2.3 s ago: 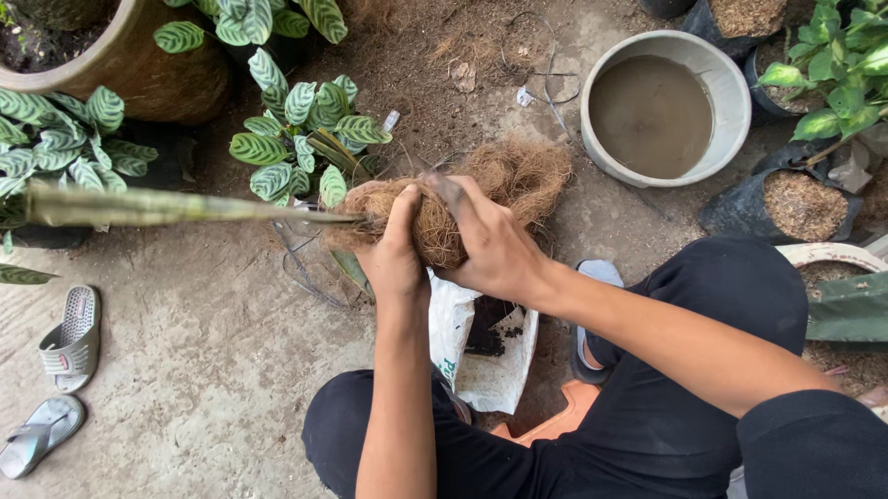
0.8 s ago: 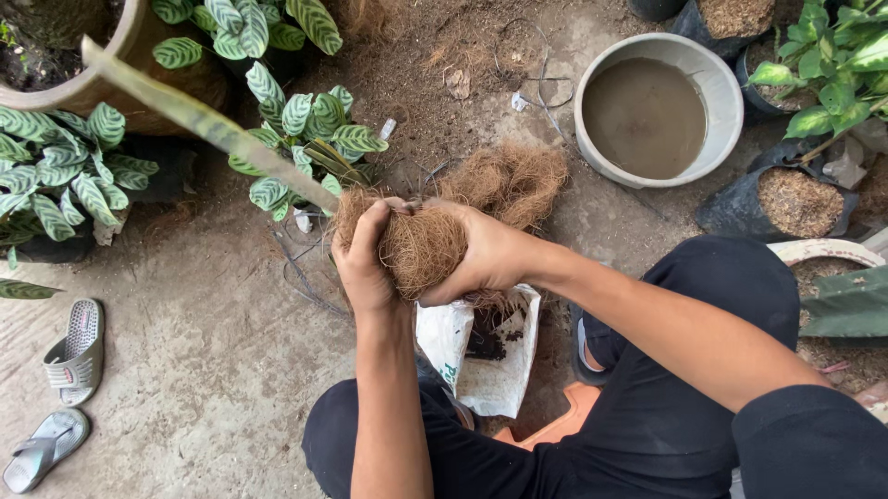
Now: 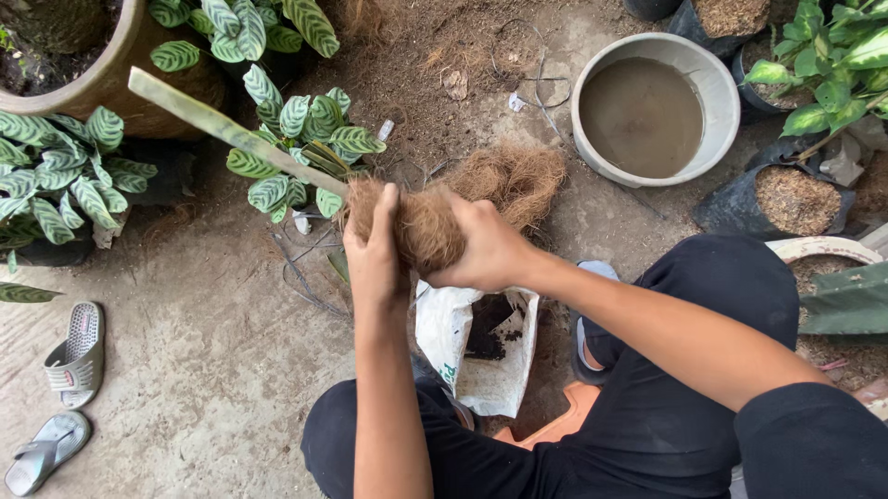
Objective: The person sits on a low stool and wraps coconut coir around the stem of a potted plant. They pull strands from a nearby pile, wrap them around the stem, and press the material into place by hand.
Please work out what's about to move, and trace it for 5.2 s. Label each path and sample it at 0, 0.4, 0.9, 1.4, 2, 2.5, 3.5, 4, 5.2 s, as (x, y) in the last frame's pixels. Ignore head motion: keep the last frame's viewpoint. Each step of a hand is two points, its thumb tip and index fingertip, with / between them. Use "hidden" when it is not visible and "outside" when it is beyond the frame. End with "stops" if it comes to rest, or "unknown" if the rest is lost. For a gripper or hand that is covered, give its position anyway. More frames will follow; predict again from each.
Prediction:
snake plant with coir-wrapped base: (405, 225) (398, 292) (402, 230) (399, 218) (398, 220) (398, 214) (398, 224) (390, 224) (405, 239)
left hand: (383, 196)/(384, 189) (355, 303)/(345, 173) (405, 253)/(348, 161) (395, 195)/(373, 178) (381, 191)/(362, 180) (362, 199)/(359, 173) (406, 206)/(369, 187) (385, 195)/(361, 193) (393, 201)/(392, 198)
right hand: (430, 281)/(422, 204) (471, 339)/(413, 294) (453, 284)/(413, 232) (434, 279)/(408, 208) (427, 276)/(413, 194) (426, 264)/(412, 178) (427, 281)/(403, 213) (423, 266)/(418, 187) (439, 290)/(422, 238)

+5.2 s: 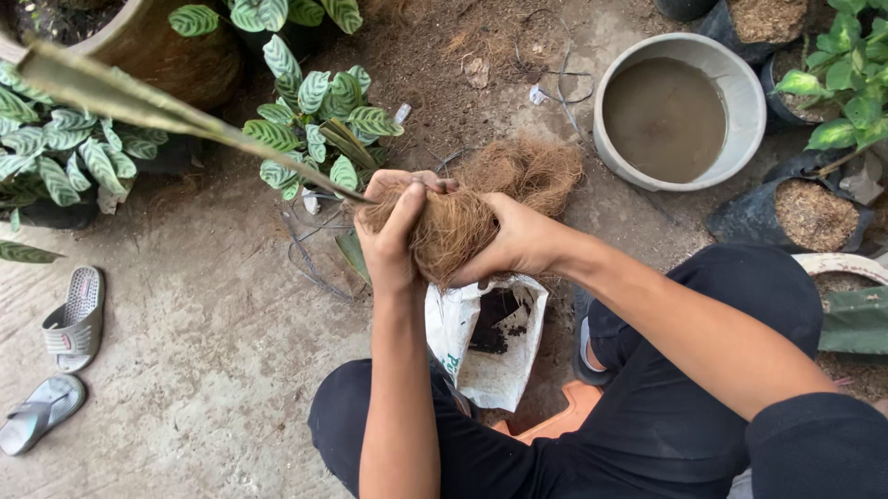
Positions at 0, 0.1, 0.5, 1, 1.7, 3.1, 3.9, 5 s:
snake plant with coir-wrapped base: (427, 229) (427, 226) (423, 224) (421, 202) (419, 206) (430, 219) (425, 205) (417, 255)
left hand: (420, 189)/(418, 186) (417, 186)/(419, 186) (406, 183)/(411, 182) (454, 181)/(402, 171) (444, 192)/(398, 167) (460, 229)/(422, 179) (441, 187)/(415, 170) (318, 321)/(424, 180)
right hand: (458, 282)/(442, 230) (451, 281)/(438, 216) (449, 272)/(461, 178) (449, 246)/(455, 174) (444, 238)/(421, 212) (462, 279)/(440, 228) (451, 256)/(461, 164) (477, 299)/(449, 284)

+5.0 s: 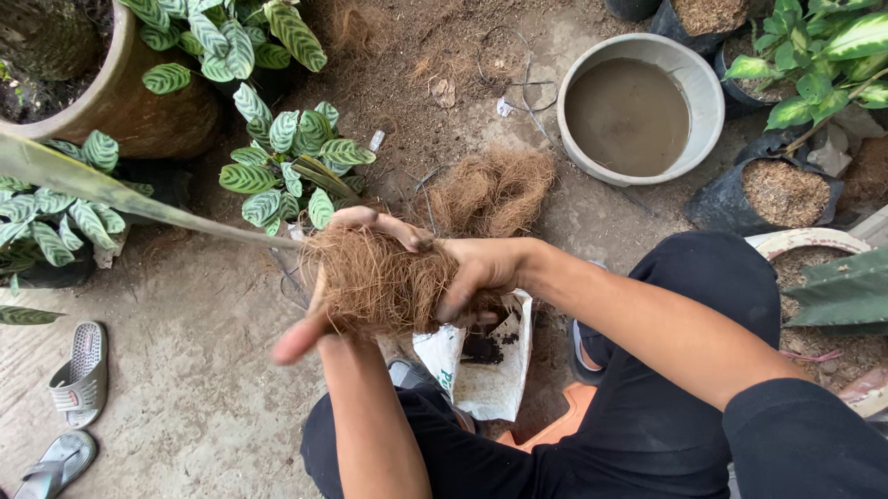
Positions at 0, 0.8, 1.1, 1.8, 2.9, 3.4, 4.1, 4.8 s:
snake plant with coir-wrapped base: (382, 280) (381, 230) (375, 230) (386, 304) (387, 221) (387, 265) (388, 250) (384, 228)
left hand: (281, 355)/(373, 210) (393, 212)/(369, 199) (382, 208)/(365, 200) (225, 304)/(306, 186) (340, 219)/(341, 190) (365, 260)/(370, 193) (370, 218)/(375, 210) (297, 241)/(310, 182)
right hand: (449, 315)/(423, 303) (412, 288)/(410, 216) (405, 288)/(406, 196) (448, 352)/(392, 294) (419, 279)/(390, 220) (440, 305)/(411, 274) (414, 293)/(395, 224) (419, 281)/(407, 217)

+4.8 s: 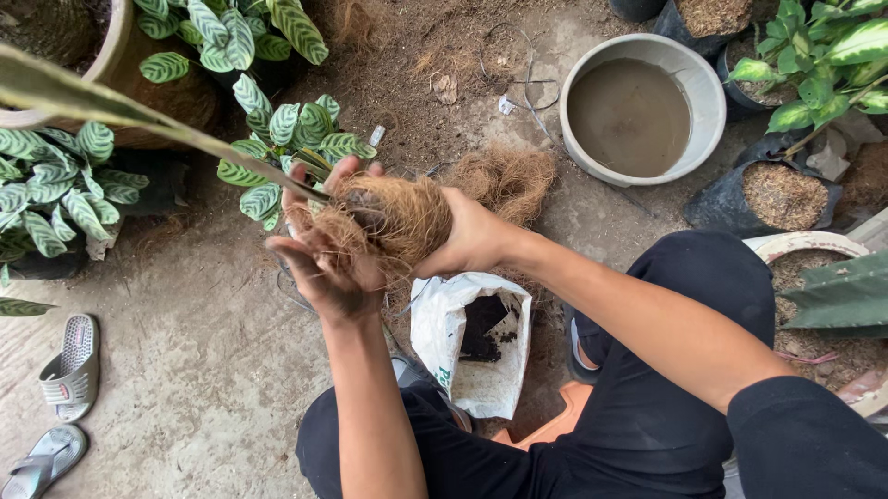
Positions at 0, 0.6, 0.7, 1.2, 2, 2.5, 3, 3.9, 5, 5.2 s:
snake plant with coir-wrapped base: (386, 220) (392, 243) (392, 246) (381, 243) (384, 242) (382, 234) (373, 239) (385, 275) (397, 365) (400, 390)
left hand: (300, 230)/(313, 172) (367, 224)/(373, 186) (370, 227)/(379, 188) (347, 206)/(361, 206) (337, 208)/(352, 210) (357, 200)/(368, 211) (337, 212)/(352, 219) (373, 244)/(386, 226) (234, 233)/(307, 181) (251, 279)/(332, 257)
right hand: (420, 274)/(409, 210) (428, 295)/(409, 240) (431, 298)/(410, 248) (404, 294)/(388, 212) (414, 296)/(384, 215) (404, 284)/(402, 202) (396, 272)/(402, 191) (434, 329)/(397, 296) (465, 377)/(395, 366) (466, 384)/(421, 386)

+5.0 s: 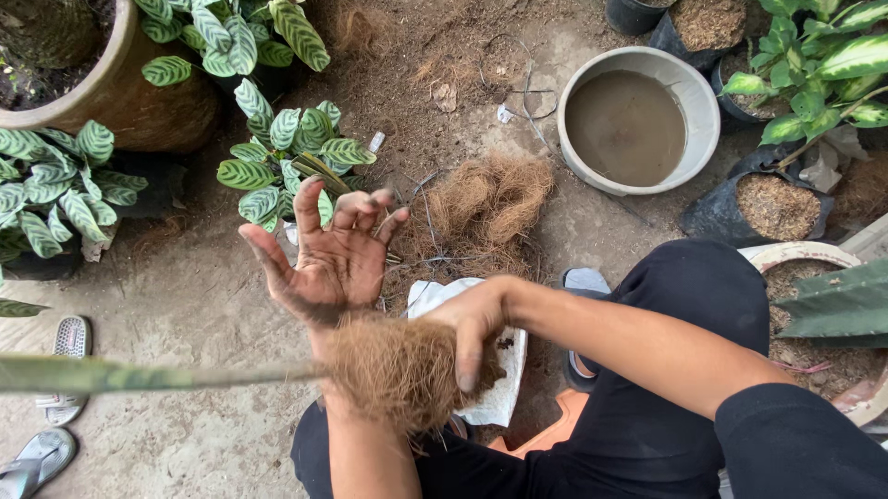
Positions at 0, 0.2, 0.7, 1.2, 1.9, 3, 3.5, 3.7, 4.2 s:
snake plant with coir-wrapped base: (398, 371) (399, 397) (395, 313) (386, 269) (381, 256) (381, 233) (375, 232) stops
left hand: (241, 237)/(316, 187) (258, 283)/(342, 262) (283, 363)/(394, 296) (393, 263)/(392, 238) (377, 231)/(378, 217) (382, 203)/(353, 180) (397, 211)/(344, 195) (392, 211)/(347, 197) (382, 205)/(343, 197)
right hand: (466, 385)/(396, 372) (466, 392)/(420, 393) (461, 347)/(396, 325) (425, 327)/(403, 300) (404, 308)/(388, 265) (404, 294)/(386, 237) (402, 282)/(399, 213) (401, 278)/(396, 208) (402, 276)/(398, 195)

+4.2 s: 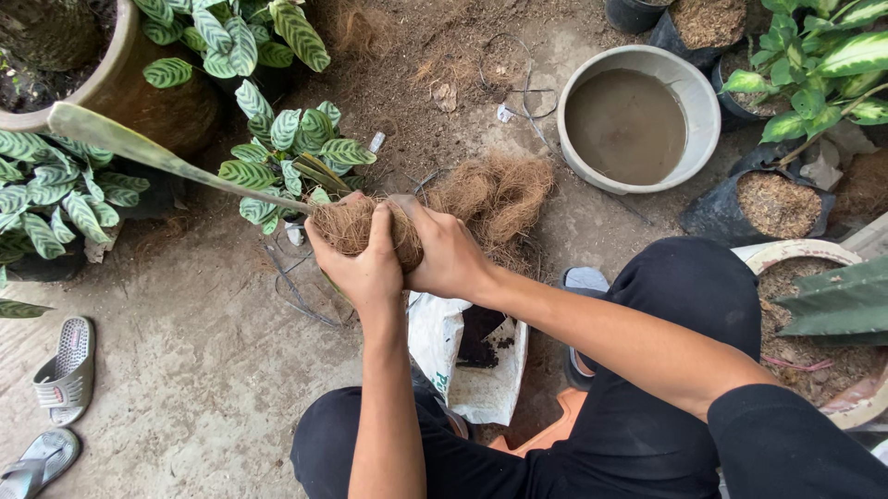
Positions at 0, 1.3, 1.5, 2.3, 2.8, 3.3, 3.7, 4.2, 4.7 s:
snake plant with coir-wrapped base: (368, 230) (380, 277) (377, 273) (379, 254) (380, 247) (378, 236) stops
left hand: (380, 203)/(342, 196) (385, 280)/(380, 237) (380, 261)/(374, 237) (357, 216)/(351, 193) (346, 213)/(343, 190) (368, 207)/(351, 196) (377, 211)/(352, 204) (374, 209)/(354, 194) (375, 207)/(349, 196)
right hand: (400, 274)/(396, 193) (426, 333)/(393, 297) (415, 329)/(387, 292) (407, 306)/(386, 268) (400, 303)/(380, 253) (400, 290)/(381, 245) (399, 291)/(380, 231) (399, 292)/(383, 219) (417, 278)/(391, 189)

